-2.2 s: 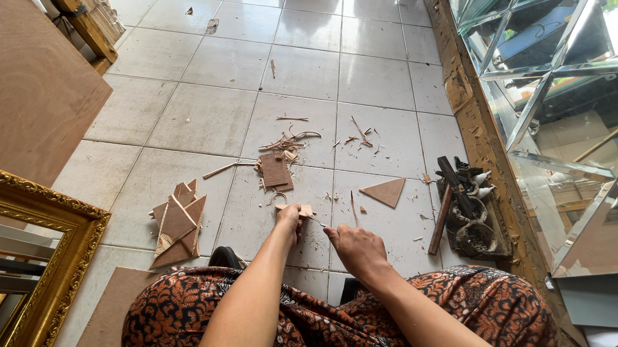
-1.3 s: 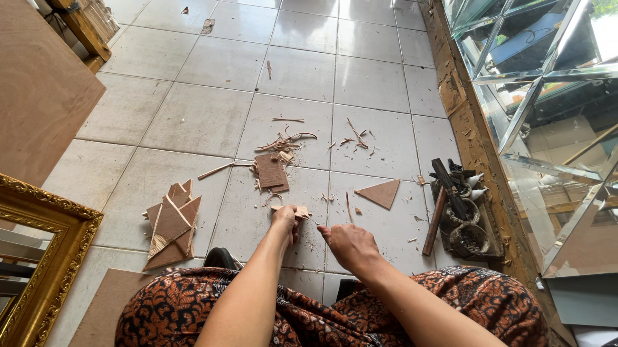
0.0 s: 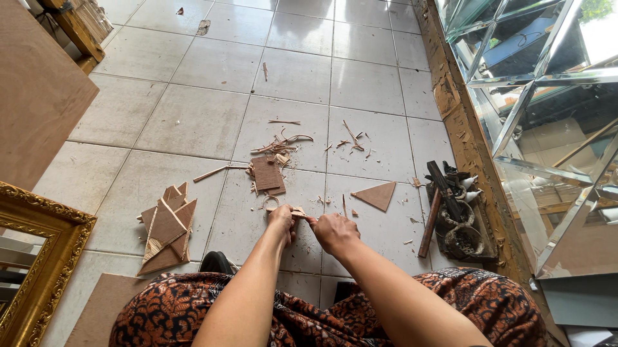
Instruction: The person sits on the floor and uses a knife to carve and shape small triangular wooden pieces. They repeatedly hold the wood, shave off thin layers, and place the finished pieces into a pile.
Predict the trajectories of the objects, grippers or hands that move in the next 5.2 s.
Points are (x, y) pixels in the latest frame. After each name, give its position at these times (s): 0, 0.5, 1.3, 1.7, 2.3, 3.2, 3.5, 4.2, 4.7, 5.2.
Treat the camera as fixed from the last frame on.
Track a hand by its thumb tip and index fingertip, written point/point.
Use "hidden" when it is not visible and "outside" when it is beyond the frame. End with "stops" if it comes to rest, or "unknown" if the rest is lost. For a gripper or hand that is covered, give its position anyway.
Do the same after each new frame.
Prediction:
metal carving knife: (305, 217) (306, 213) (316, 210) (315, 217) (315, 220) (314, 222) (314, 224) (310, 224) (309, 228) (329, 208)
left hand: (293, 209)/(294, 213) (296, 211)/(296, 218) (297, 212)/(286, 216) (298, 213)/(287, 218) (302, 213)/(288, 222) (303, 213)/(287, 225) (299, 212)/(282, 222) (285, 213)/(296, 221) (289, 213)/(294, 217) (317, 220)/(308, 226)
right hand: (308, 214)/(327, 239) (311, 207)/(325, 229) (323, 223)/(325, 225) (323, 228)/(326, 235) (323, 233)/(323, 238) (318, 234)/(321, 242) (320, 239)/(324, 246) (324, 238)/(321, 239) (321, 246)/(319, 246) (331, 200)/(318, 212)

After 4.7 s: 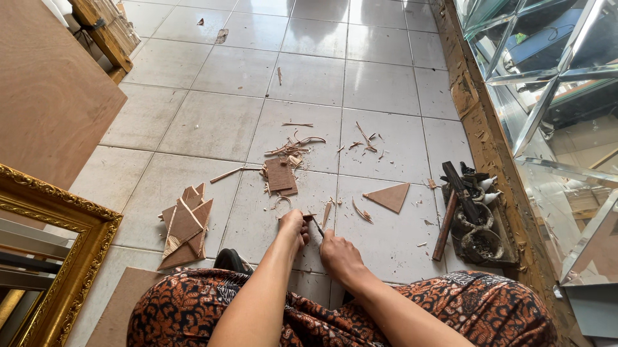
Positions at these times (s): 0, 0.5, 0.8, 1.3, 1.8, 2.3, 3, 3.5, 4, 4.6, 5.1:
metal carving knife: (319, 227) (337, 208) (320, 196) (228, 199) (375, 191) (375, 188) (362, 189) (361, 195) (357, 188) (351, 190) (353, 197)
triangular plywood piece: (306, 216) (313, 207) (287, 203) (193, 220) (201, 221) stops
triangular plywood piece: (390, 197) (390, 197) (390, 197) (390, 197) (390, 197) (365, 200) (361, 225) (320, 207) (316, 202) stops
left hand: (301, 214)/(305, 217) (325, 220)/(317, 225) (289, 212)/(277, 206) (146, 185)/(151, 190) (329, 224)/(325, 193) (316, 217)/(309, 201) (328, 223)/(319, 217) (324, 222)/(320, 217) (312, 194)/(310, 211) (312, 196)/(310, 213) (299, 197)/(290, 206)
right hand: (330, 246)/(329, 246) (339, 200)/(327, 212) (301, 207)/(303, 207) (200, 209)/(214, 216) (370, 207)/(371, 200) (356, 206)/(379, 186) (352, 201)/(358, 206) (344, 197)/(348, 205) (347, 191)/(339, 199) (341, 192)/(338, 199) (334, 204)/(340, 210)

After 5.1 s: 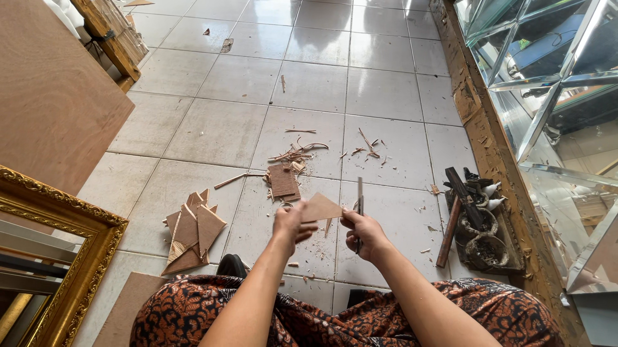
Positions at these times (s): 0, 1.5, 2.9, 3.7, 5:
metal carving knife: (360, 202) (329, 241) (325, 235) (323, 234) (321, 229)
triangular plywood piece: (320, 208) (301, 224) stops
left hand: (306, 202)/(297, 211) (299, 222)/(302, 229) stops
right hand: (341, 210)/(347, 215) (336, 247)/(340, 249) (329, 241)/(334, 252) (332, 241)/(340, 254) (326, 237)/(333, 247)

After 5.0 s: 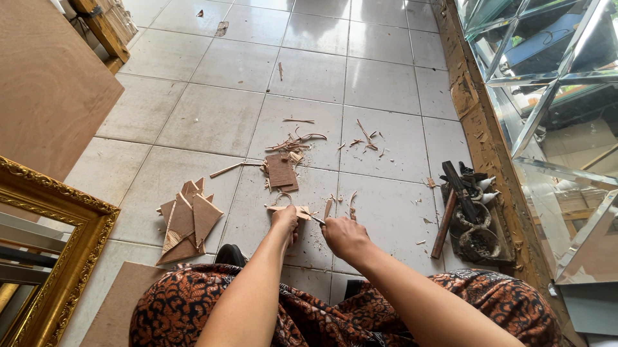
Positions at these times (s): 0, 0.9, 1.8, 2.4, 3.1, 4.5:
metal carving knife: (318, 220) (322, 208) (340, 205) (326, 228) (320, 226) (325, 214)
triangular plywood piece: (298, 212) (301, 213) (318, 212) (304, 211) (305, 213) (309, 216)
left hand: (293, 209)/(299, 218) (297, 207)/(298, 220) (321, 204)/(324, 223) (297, 207)/(304, 219) (295, 208)/(301, 219) (301, 211)/(305, 221)
right hand: (323, 228)/(329, 238) (332, 215)/(332, 230) (328, 213)/(337, 232) (334, 228)/(353, 256) (325, 226)/(347, 250) (328, 218)/(352, 236)

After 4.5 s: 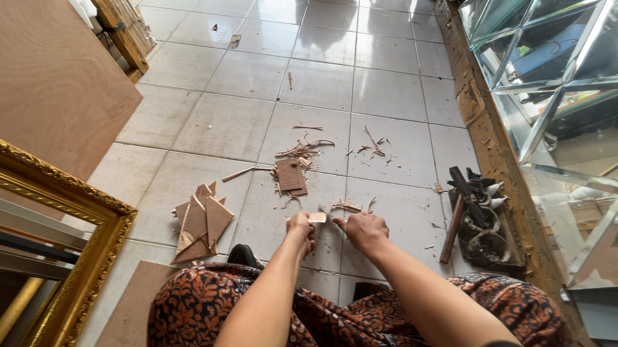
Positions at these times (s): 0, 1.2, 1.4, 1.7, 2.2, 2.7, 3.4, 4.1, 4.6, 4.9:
metal carving knife: (330, 216) (332, 221) (334, 227) (333, 226) (333, 220) (336, 221) (347, 224) (340, 225) stops
left hand: (307, 214)/(310, 223) (310, 215)/(316, 224) (309, 215)/(316, 224) (310, 215)/(316, 224) (311, 216)/(316, 226) (313, 216)/(317, 226) (316, 218)/(318, 228) (320, 222)/(323, 218) stops
right hand: (333, 220)/(357, 238) (339, 221)/(357, 246) (342, 228)/(361, 253) (340, 227)/(360, 251) (338, 221)/(357, 245) (341, 222)/(360, 248) (357, 224)/(365, 252) (348, 236)/(352, 242) stops

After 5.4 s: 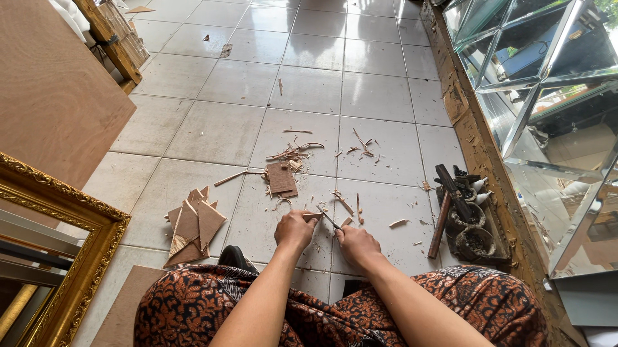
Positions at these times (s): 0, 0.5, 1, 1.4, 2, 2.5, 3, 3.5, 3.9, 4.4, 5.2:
metal carving knife: (331, 221) (332, 221) (333, 222) (335, 223) (344, 213) (350, 204) (360, 212) (360, 212) (360, 212) (352, 207) (347, 186)
triangular plywood piece: (312, 217) (313, 217) (313, 217) (314, 217) (311, 214) (314, 205) (317, 204) (285, 189) (175, 223) stops
rectangular plywood piece: (280, 177) (280, 177) (280, 177) (280, 177) (280, 177) (280, 177) (280, 177) (280, 177) (280, 177) (280, 177) (268, 181)
left hand: (311, 221)/(312, 216) (311, 222)/(313, 217) (313, 221)/(310, 220) (314, 220)/(310, 220) (308, 205)/(305, 212) (316, 200)/(310, 208) (308, 197)/(314, 208) (242, 221)/(264, 221) (245, 213)/(262, 218) (311, 205)/(307, 200) (272, 198)/(268, 184)
right hand: (339, 230)/(341, 238) (339, 231)/(341, 238) (339, 231)/(341, 237) (340, 231)/(342, 237) (341, 224)/(343, 229) (352, 212)/(358, 207) (323, 212)/(322, 220) (290, 200)/(291, 203) (256, 210)/(257, 216) (360, 224)/(367, 212) (345, 200)/(346, 185)

